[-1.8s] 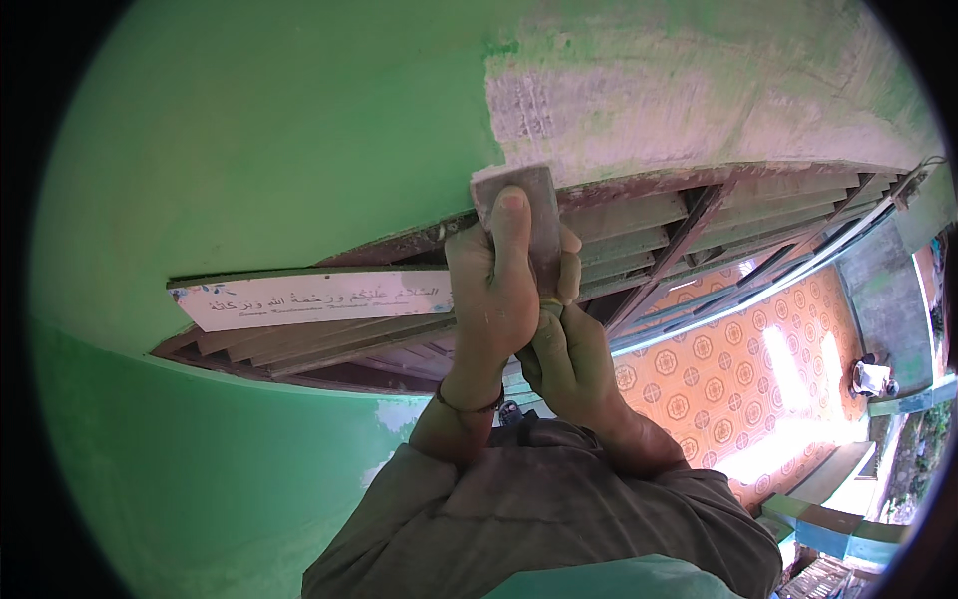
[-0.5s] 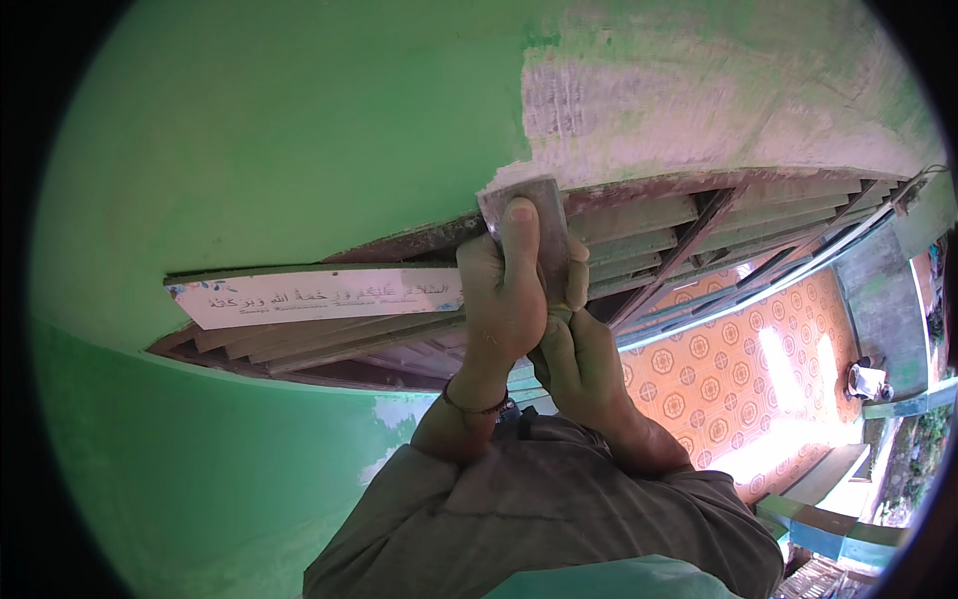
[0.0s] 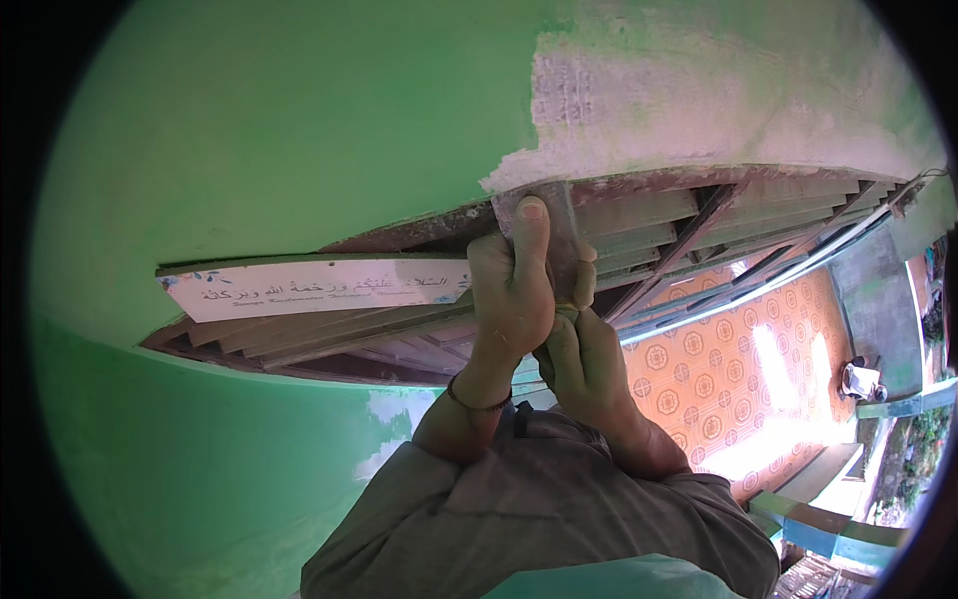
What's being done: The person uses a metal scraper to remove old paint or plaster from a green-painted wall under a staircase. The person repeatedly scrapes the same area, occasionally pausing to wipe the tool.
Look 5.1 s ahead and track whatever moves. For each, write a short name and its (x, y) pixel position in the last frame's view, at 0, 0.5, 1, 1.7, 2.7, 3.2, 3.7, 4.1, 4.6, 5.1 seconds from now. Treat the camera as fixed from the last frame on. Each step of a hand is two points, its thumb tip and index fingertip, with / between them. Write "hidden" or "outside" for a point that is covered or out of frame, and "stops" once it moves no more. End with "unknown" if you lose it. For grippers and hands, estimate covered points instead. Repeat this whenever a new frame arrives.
metal paint scraper: (560, 252) (555, 247) (549, 231) (546, 244) (553, 229) (574, 232) (581, 224) (584, 197) (584, 202) (573, 216)
left hand: (522, 193)/(580, 252) (517, 198)/(580, 250) (512, 188)/(573, 241) (518, 176)/(568, 242) (528, 163)/(576, 231) (548, 156)/(596, 228) (556, 159)/(606, 225) (550, 143)/(606, 211) (544, 141)/(599, 211) (532, 148)/(594, 220)
right hand: (546, 321)/(536, 339) (550, 322)/(543, 330) (551, 310)/(543, 340) (531, 309)/(516, 335) (518, 327)/(519, 302) (556, 299)/(536, 330) (567, 298)/(553, 321) (575, 290)/(552, 317) (570, 290)/(548, 327) (561, 294)/(542, 332)

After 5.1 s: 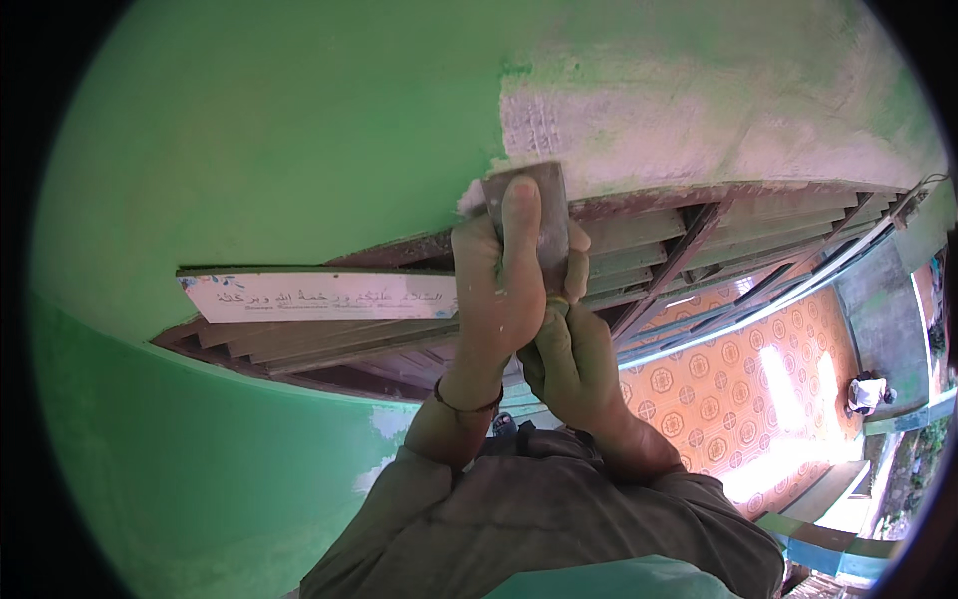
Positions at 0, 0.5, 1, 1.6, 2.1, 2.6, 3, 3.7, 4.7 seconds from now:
metal paint scraper: (552, 235) (545, 237) (540, 242) (536, 232) (531, 231) (531, 255) (526, 240) (526, 250) (531, 242)
left hand: (511, 174)/(571, 239) (505, 175)/(563, 238) (500, 184)/(559, 244) (497, 186)/(554, 248) (491, 183)/(546, 243) (487, 192)/(546, 254) (483, 194)/(546, 257) (484, 199)/(543, 259) (500, 174)/(551, 242)
right hand: (543, 307)/(527, 343) (535, 315)/(522, 340) (535, 310)/(521, 342) (527, 314)/(513, 345) (523, 316)/(507, 345) (518, 316)/(505, 345) (519, 320)/(505, 352) (512, 323)/(503, 349) (514, 309)/(499, 328)

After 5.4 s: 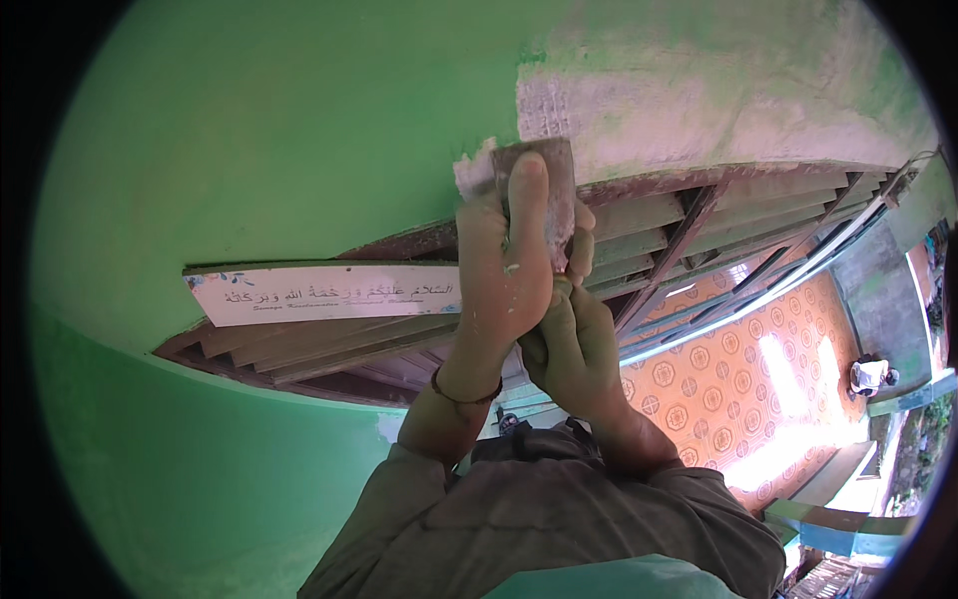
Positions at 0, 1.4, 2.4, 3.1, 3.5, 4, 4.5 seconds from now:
metal paint scraper: (560, 211) (584, 205) (568, 201) (562, 190) (556, 192) (550, 206) (543, 209)
left hand: (527, 150)/(579, 218) (557, 141)/(606, 207) (537, 133)/(589, 201) (521, 131)/(585, 200) (517, 138)/(578, 204) (512, 144)/(574, 208) (510, 145)/(563, 210)
right hand: (551, 283)/(528, 318) (579, 269)/(555, 302) (560, 272)/(543, 301) (551, 273)/(531, 309) (545, 283)/(528, 304) (543, 279)/(524, 313) (536, 277)/(520, 308)

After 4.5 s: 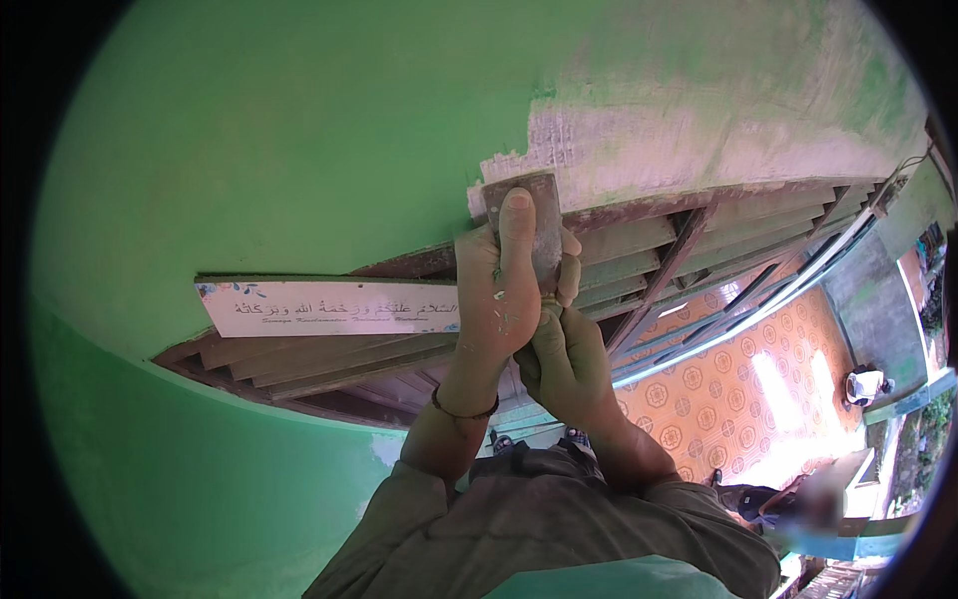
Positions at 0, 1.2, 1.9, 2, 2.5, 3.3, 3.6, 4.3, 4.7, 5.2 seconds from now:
metal paint scraper: (546, 238) (527, 225) (613, 367) (614, 395) (625, 489) (591, 489) (596, 480) (574, 391) (593, 340) (562, 238)
left hand: (518, 177)/(565, 239) (487, 167)/(547, 227) (429, 457)/(417, 450) (419, 519)/(407, 510) (422, 497)/(415, 498) (431, 480)/(426, 481) (431, 468)/(428, 471) (576, 408)/(583, 400) (603, 349)/(625, 345) (545, 238)/(600, 258)
right hand: (539, 301)/(524, 331) (524, 298)/(508, 329) (614, 391)/(608, 410) (612, 411)/(611, 427) (620, 496)/(619, 506) (593, 494)/(597, 493) (586, 496)/(589, 500) (595, 423)/(582, 414) (616, 395)/(591, 393) (573, 330)/(541, 347)

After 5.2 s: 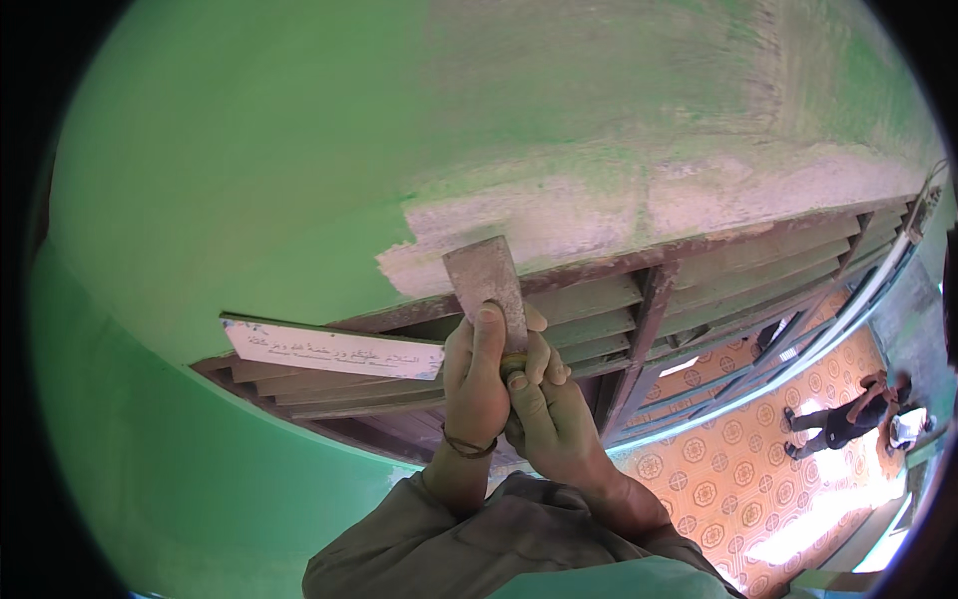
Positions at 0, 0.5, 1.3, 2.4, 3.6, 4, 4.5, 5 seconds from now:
metal paint scraper: (504, 304) (481, 292) (484, 297) (480, 296) (474, 288) (468, 269) (470, 265) (472, 273)
left hand: (477, 306)/(536, 320) (451, 287)/(510, 305) (448, 280)/(521, 310) (440, 270)/(510, 307) (434, 248)/(503, 294) (424, 247)/(497, 287) (428, 243)/(498, 286) (432, 246)/(497, 292)
right hand: (515, 378)/(494, 390) (491, 358)/(467, 371) (488, 369)/(465, 374) (484, 366)/(464, 383) (477, 354)/(462, 371) stops

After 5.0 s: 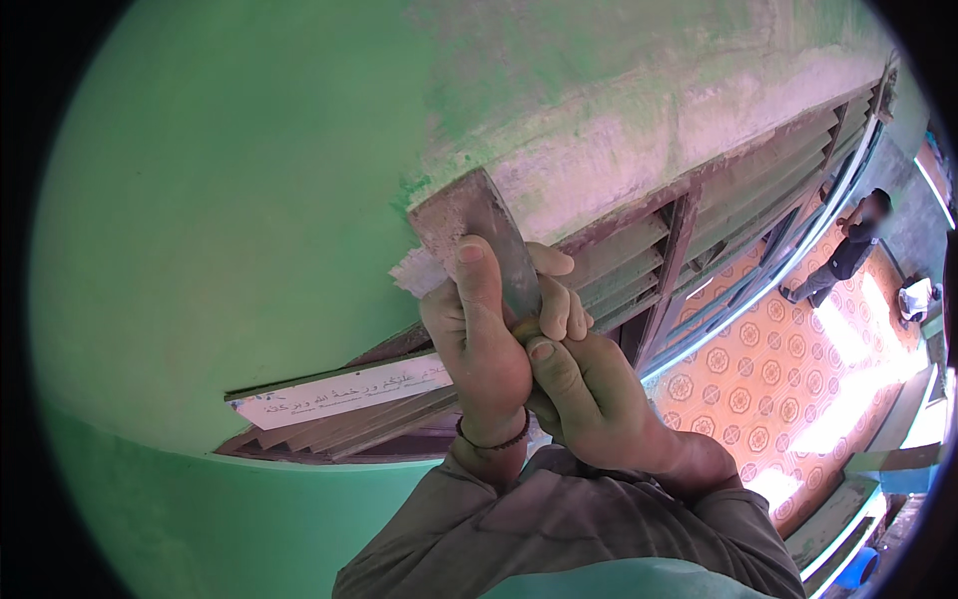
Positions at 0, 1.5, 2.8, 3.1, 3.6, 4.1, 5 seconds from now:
metal paint scraper: (506, 258) (496, 254) (493, 275) (484, 272) (483, 285) (484, 285) (488, 304)
left hand: (455, 241)/(543, 272) (450, 248)/(547, 276) (442, 264)/(528, 284) (433, 265)/(525, 284) (435, 271)/(522, 291) (432, 275)/(521, 294) (424, 281)/(508, 300)
right hand: (535, 350)/(517, 376) (533, 356)/(525, 377) (531, 352)/(519, 383) (518, 367)/(512, 378) (523, 360)/(514, 392) (523, 365)/(518, 391) (515, 366)/(509, 393)

